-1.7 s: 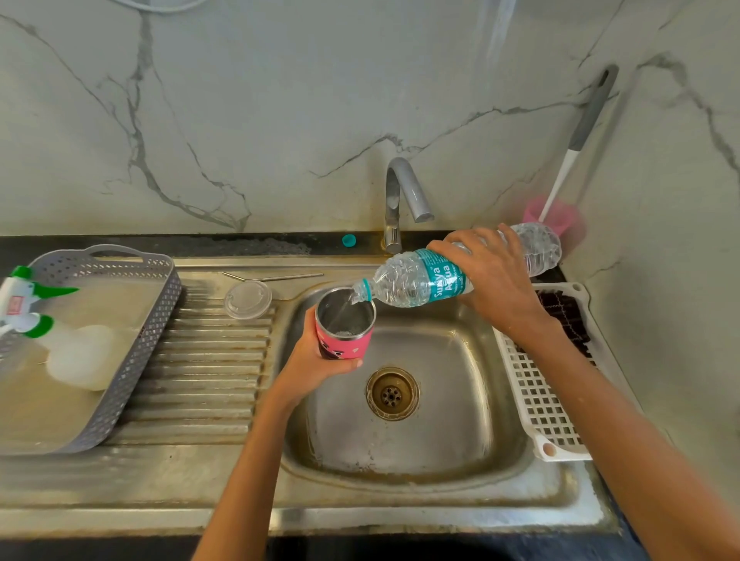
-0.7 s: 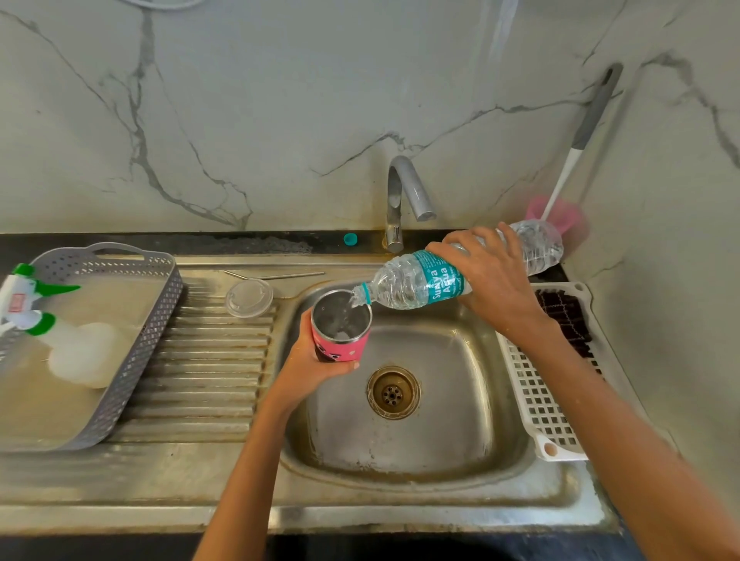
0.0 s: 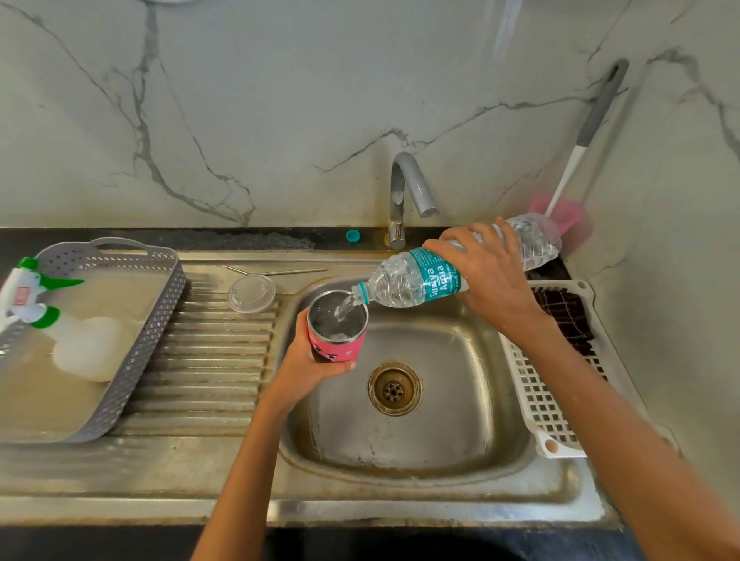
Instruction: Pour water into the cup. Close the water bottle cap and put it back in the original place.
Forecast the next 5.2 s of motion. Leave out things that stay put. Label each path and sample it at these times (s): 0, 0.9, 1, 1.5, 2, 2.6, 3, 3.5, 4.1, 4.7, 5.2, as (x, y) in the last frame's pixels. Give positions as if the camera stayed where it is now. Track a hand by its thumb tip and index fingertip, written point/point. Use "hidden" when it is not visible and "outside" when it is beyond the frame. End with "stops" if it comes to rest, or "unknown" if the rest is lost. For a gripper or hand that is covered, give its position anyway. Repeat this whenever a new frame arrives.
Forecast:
pink steel tumbler cup: (338, 331) (329, 333) (329, 334) (330, 334) (314, 334) (233, 338) (216, 338) stops
clear water bottle with teal label: (445, 271) (439, 271) (438, 271) (439, 273) (418, 290) (389, 314) (377, 315) (373, 318) (368, 287) (313, 253) (321, 258)
left hand: (356, 370)/(328, 307) (350, 374)/(320, 310) (350, 374)/(319, 310) (351, 373)/(321, 310) (340, 374)/(305, 310) (272, 370)/(223, 322) (256, 361)/(202, 320) (250, 368)/(152, 341) (383, 342)/(348, 285) (339, 291)/(304, 258) (346, 293)/(313, 261)
right hand: (449, 292)/(434, 241) (443, 290)/(428, 240) (442, 292)/(428, 241) (441, 294)/(429, 243) (405, 316)/(406, 258) (369, 337)/(389, 291) (356, 336)/(378, 291) (351, 341)/(374, 295) (340, 311)/(370, 260) (370, 255)/(352, 233) (352, 244)/(339, 227)

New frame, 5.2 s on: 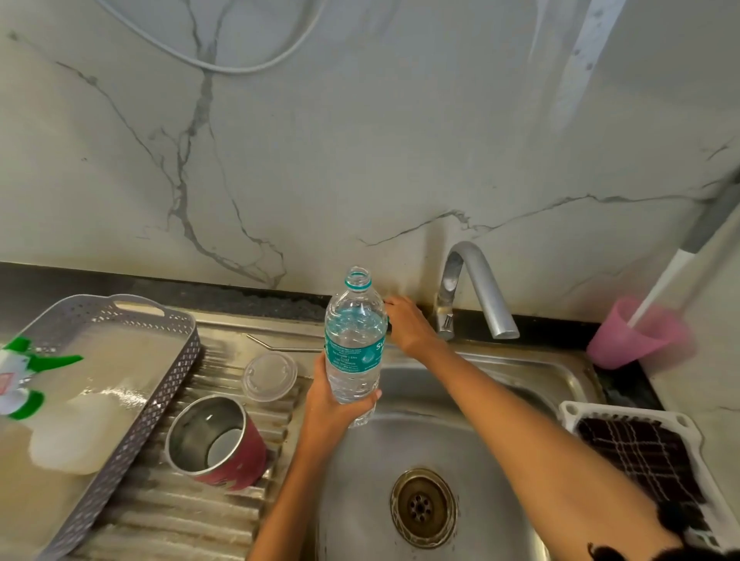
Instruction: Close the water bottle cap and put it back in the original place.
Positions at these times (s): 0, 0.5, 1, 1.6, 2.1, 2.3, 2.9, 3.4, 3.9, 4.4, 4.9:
clear water bottle with teal label: (355, 349) (358, 365) (393, 474) (426, 542) (429, 543) (425, 540) (405, 514) (377, 445) (376, 274) (378, 262) (377, 263)
teal bottle cap: (393, 319) (395, 320) (475, 433) (486, 547) (494, 557) (480, 553) (449, 498) (384, 354) (379, 196) stops
left hand: (380, 396)/(346, 353) (382, 414)/(350, 366) (418, 531)/(379, 457) outside/(407, 508) outside/(410, 491) outside/(408, 492) outside/(391, 490) (413, 505)/(364, 430) (396, 324)/(363, 276) (391, 306)/(366, 263) (370, 403)/(347, 366)
right hand: (389, 324)/(376, 303) (389, 324)/(386, 310) (465, 427)/(481, 413) (471, 497)/(446, 447) (473, 478)/(440, 444) (460, 481)/(427, 437) (438, 447)/(434, 400) (384, 533)/(390, 435) (363, 329)/(387, 284) (367, 302)/(385, 272) (382, 366)/(392, 322)

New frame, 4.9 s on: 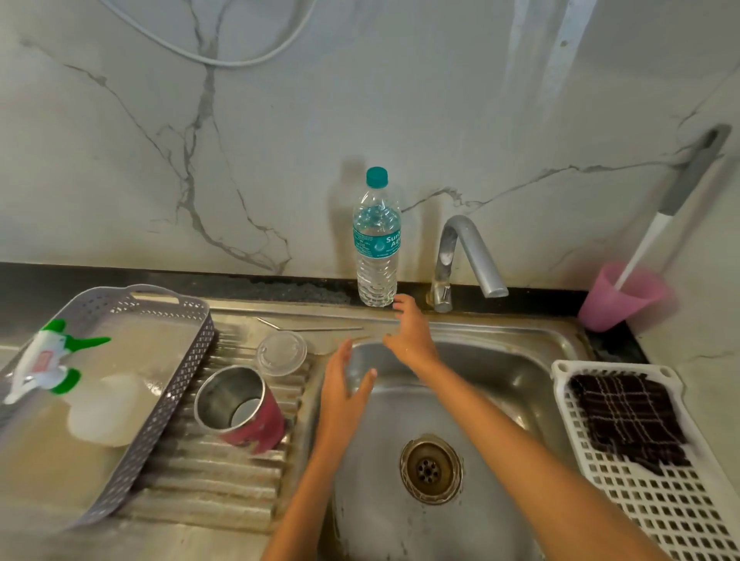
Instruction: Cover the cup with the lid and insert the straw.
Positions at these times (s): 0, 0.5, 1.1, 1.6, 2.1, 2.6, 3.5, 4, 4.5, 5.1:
pink steel tumbler cup: (239, 409) (239, 409) (241, 407) (249, 412) (384, 442) (423, 457) (415, 450) (404, 449) (370, 433) (282, 362)
clear round plastic lid: (282, 353) (282, 353) (278, 351) (304, 345) (404, 406) (442, 431) (432, 416) (418, 413) (380, 404) (278, 333)
left hand: (376, 370)/(353, 338) (280, 457)/(234, 457) (285, 416)/(207, 391) (292, 430)/(233, 397) (419, 474)/(377, 403) (467, 487)/(424, 404) (455, 476)/(424, 401) (449, 481)/(407, 394) (410, 453)/(363, 380) (317, 365)/(259, 324)
right hand: (386, 339)/(394, 298) (314, 390)/(325, 356) (268, 381)/(283, 319) (294, 376)/(306, 320) (406, 458)/(388, 349) (441, 491)/(423, 381) (399, 464)/(431, 370) (393, 465)/(408, 370) (353, 437)/(376, 364) (321, 328)/(319, 334)

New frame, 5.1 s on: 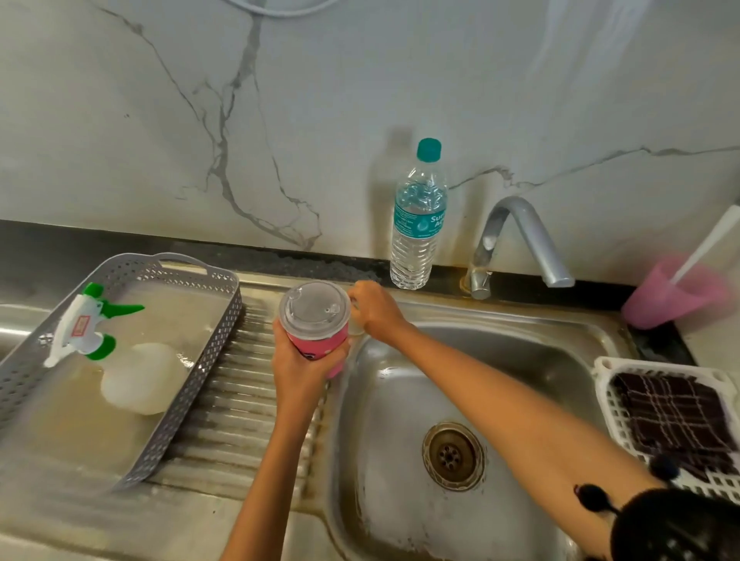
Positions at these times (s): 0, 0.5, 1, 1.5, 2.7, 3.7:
pink steel tumbler cup: (318, 339) (319, 342) (401, 415) (469, 461) (466, 453) (335, 291)
clear round plastic lid: (314, 309) (315, 314) (403, 382) (475, 426) (470, 416) (334, 262)
bent metal straw: hidden hidden (477, 335) (549, 347) (454, 367) (304, 223)
left hand: (354, 345)/(296, 299) (352, 351)/(299, 303) (435, 438)/(395, 375) (500, 490)/(464, 414) (501, 481)/(456, 396) (346, 304)/(324, 254)
right hand: (353, 307)/(350, 312) (352, 304)/(352, 310) (474, 354)/(472, 353) (536, 367)/(526, 356) (535, 422)/(502, 385) (321, 310)/(350, 264)

